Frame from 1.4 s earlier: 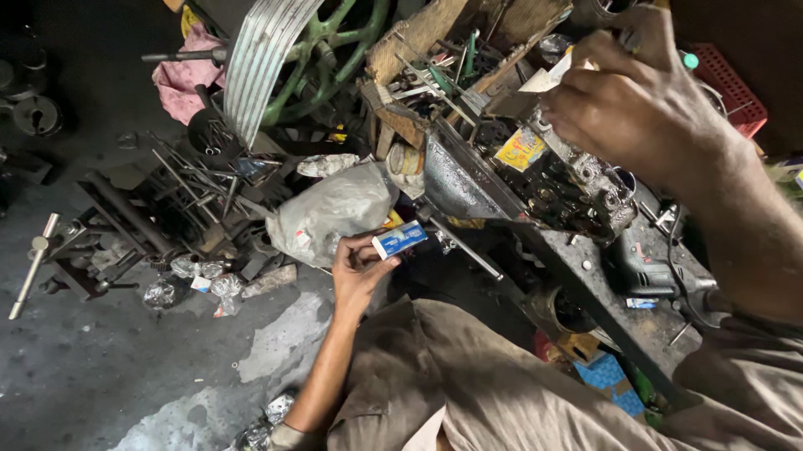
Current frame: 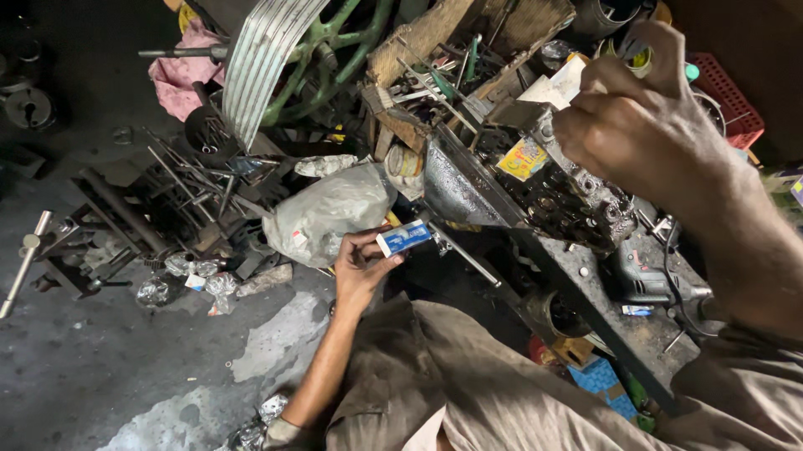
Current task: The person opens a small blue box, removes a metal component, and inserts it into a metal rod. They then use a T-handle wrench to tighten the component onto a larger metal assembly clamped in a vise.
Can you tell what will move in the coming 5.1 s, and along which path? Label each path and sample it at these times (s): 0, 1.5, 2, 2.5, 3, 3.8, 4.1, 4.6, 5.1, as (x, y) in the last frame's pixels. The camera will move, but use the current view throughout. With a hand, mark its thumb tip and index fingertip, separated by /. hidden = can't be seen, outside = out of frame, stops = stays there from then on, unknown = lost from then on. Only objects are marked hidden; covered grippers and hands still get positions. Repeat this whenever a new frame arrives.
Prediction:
small blue and white box: (404, 238) (390, 259) (386, 292) (510, 359) outside outside outside outside outside
left hand: (398, 258)/(376, 240) (386, 288)/(355, 270) (379, 321)/(346, 300) (475, 360)/(477, 321) outside/(656, 434) outside outside outside outside
right hand: (558, 136)/(580, 135) (425, 262)/(428, 255) (417, 306)/(433, 291) (531, 392)/(566, 369) outside outside outside (145, 419)/(123, 425) outside

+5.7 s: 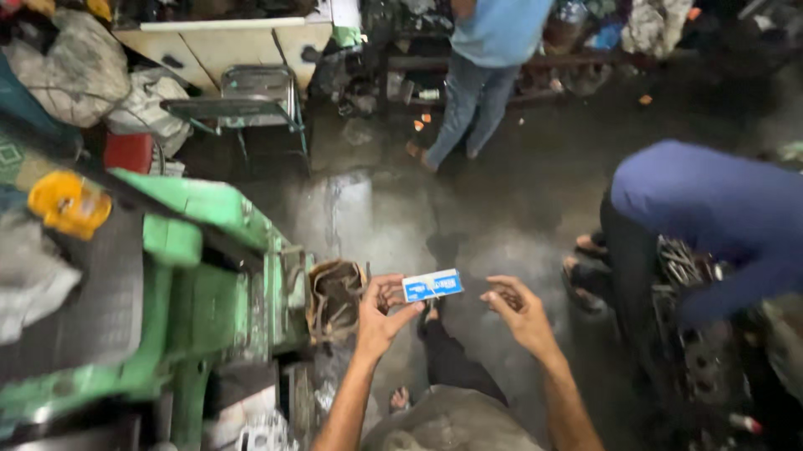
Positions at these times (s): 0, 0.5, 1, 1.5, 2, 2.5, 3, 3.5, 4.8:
small blue and white box: (432, 286) (363, 120) (277, 27) outside outside outside outside outside (528, 310)
left hand: (420, 306)/(401, 278) (359, 137)/(337, 122) (275, 39)/(254, 32) outside outside outside outside outside (530, 286)/(554, 312)
right hand: (493, 297)/(489, 281) (444, 106)/(439, 103) outside outside outside outside outside outside (509, 299)/(517, 329)

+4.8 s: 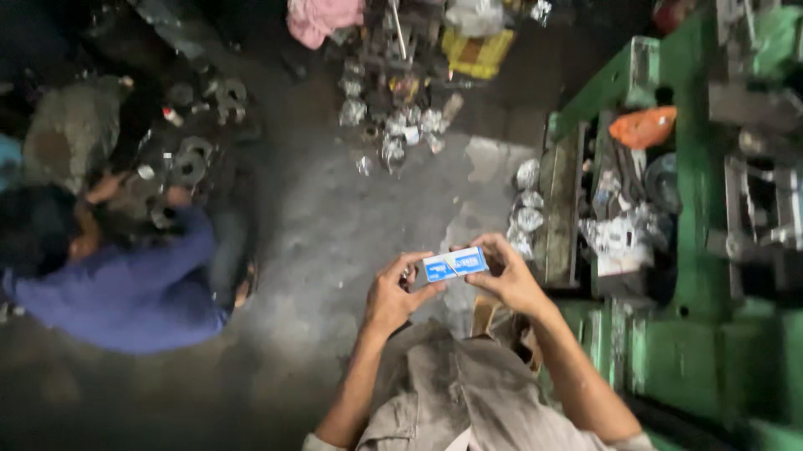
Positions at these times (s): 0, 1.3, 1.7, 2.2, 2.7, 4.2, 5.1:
small blue and white box: (454, 264) outside outside outside outside outside outside
steel T-handle wrench: hidden (397, 15) (390, 41) outside outside outside outside
left hand: (445, 287)/(429, 254) outside outside outside outside outside outside
right hand: (467, 281)/(472, 251) outside outside outside outside outside outside

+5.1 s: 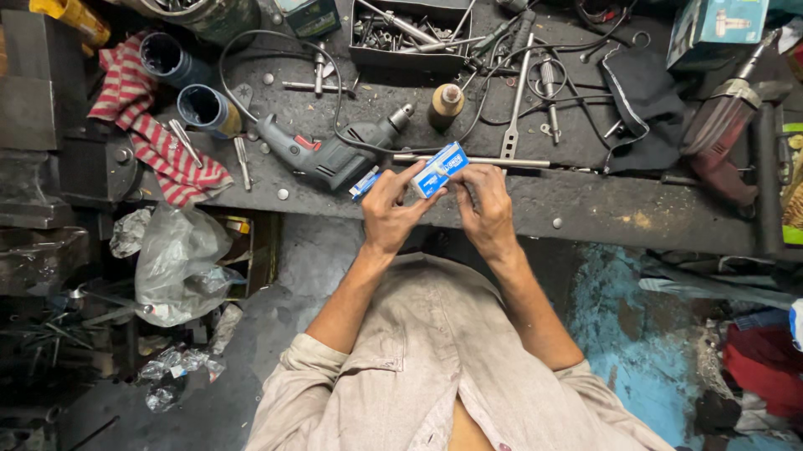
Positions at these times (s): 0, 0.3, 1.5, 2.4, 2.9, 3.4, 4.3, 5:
small blue and white box: (439, 170) (438, 170) (408, 193) (408, 192) (408, 193) (409, 193) (418, 186) (418, 186)
small metal threaded insert: hidden hidden hidden hidden (368, 227) (380, 201) (388, 195) (406, 189)
thin matchstick: hidden hidden hidden hidden hidden hidden (437, 179) (422, 188)
left hand: (441, 191)/(420, 159) (439, 191)/(418, 157) (402, 213)/(377, 185) (398, 218)/(375, 188) (367, 230)/(373, 221) (381, 209)/(378, 197) (388, 204)/(383, 185) (405, 199)/(399, 179)
right hand: (455, 185)/(458, 176) (454, 186)/(457, 178) (418, 197)/(420, 193) (422, 194)/(424, 190) (424, 192)/(424, 184) (428, 187)/(430, 183) (443, 178)/(442, 175) (434, 192)/(434, 184)

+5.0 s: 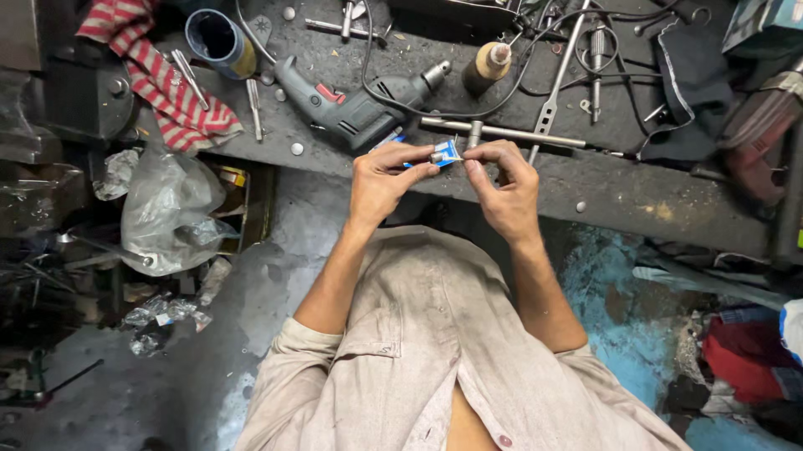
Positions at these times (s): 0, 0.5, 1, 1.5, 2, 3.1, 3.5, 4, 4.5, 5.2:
small metal threaded insert: (435, 157) (443, 154) (445, 157) (445, 158) (447, 159) (447, 156) (444, 152) (446, 159) (440, 158) (452, 163)

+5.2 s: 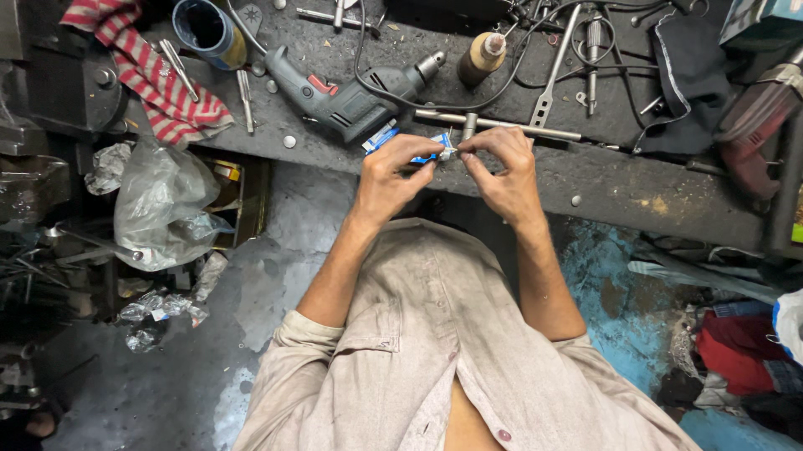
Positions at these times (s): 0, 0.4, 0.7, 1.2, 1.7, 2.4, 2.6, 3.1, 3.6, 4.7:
small metal threaded insert: (445, 155) (444, 155) (446, 159) (446, 159) (443, 159) (436, 160) (435, 160) (435, 160) (432, 160) (377, 163)
thin matchstick: (455, 150) (456, 159) (455, 155) (455, 154) (454, 156) (447, 159) (446, 160) (443, 164) (440, 168) hidden
left hand: (430, 164)/(437, 146) (429, 167)/(436, 147) (432, 170)/(439, 151) (435, 171)/(436, 150) (435, 169)/(432, 152) (430, 161)/(426, 155) (428, 160)/(425, 155) (426, 158)/(423, 155) (424, 159)/(421, 157) (371, 169)/(369, 156)
right hand: (464, 157)/(466, 149) (470, 162)/(471, 157) (467, 160)/(467, 153) (466, 159)/(470, 150) (464, 164)/(467, 155) (459, 172)/(464, 164) (458, 174)/(461, 166) (454, 176)/(457, 171) (448, 176)/(452, 173) (483, 136)/(484, 116)

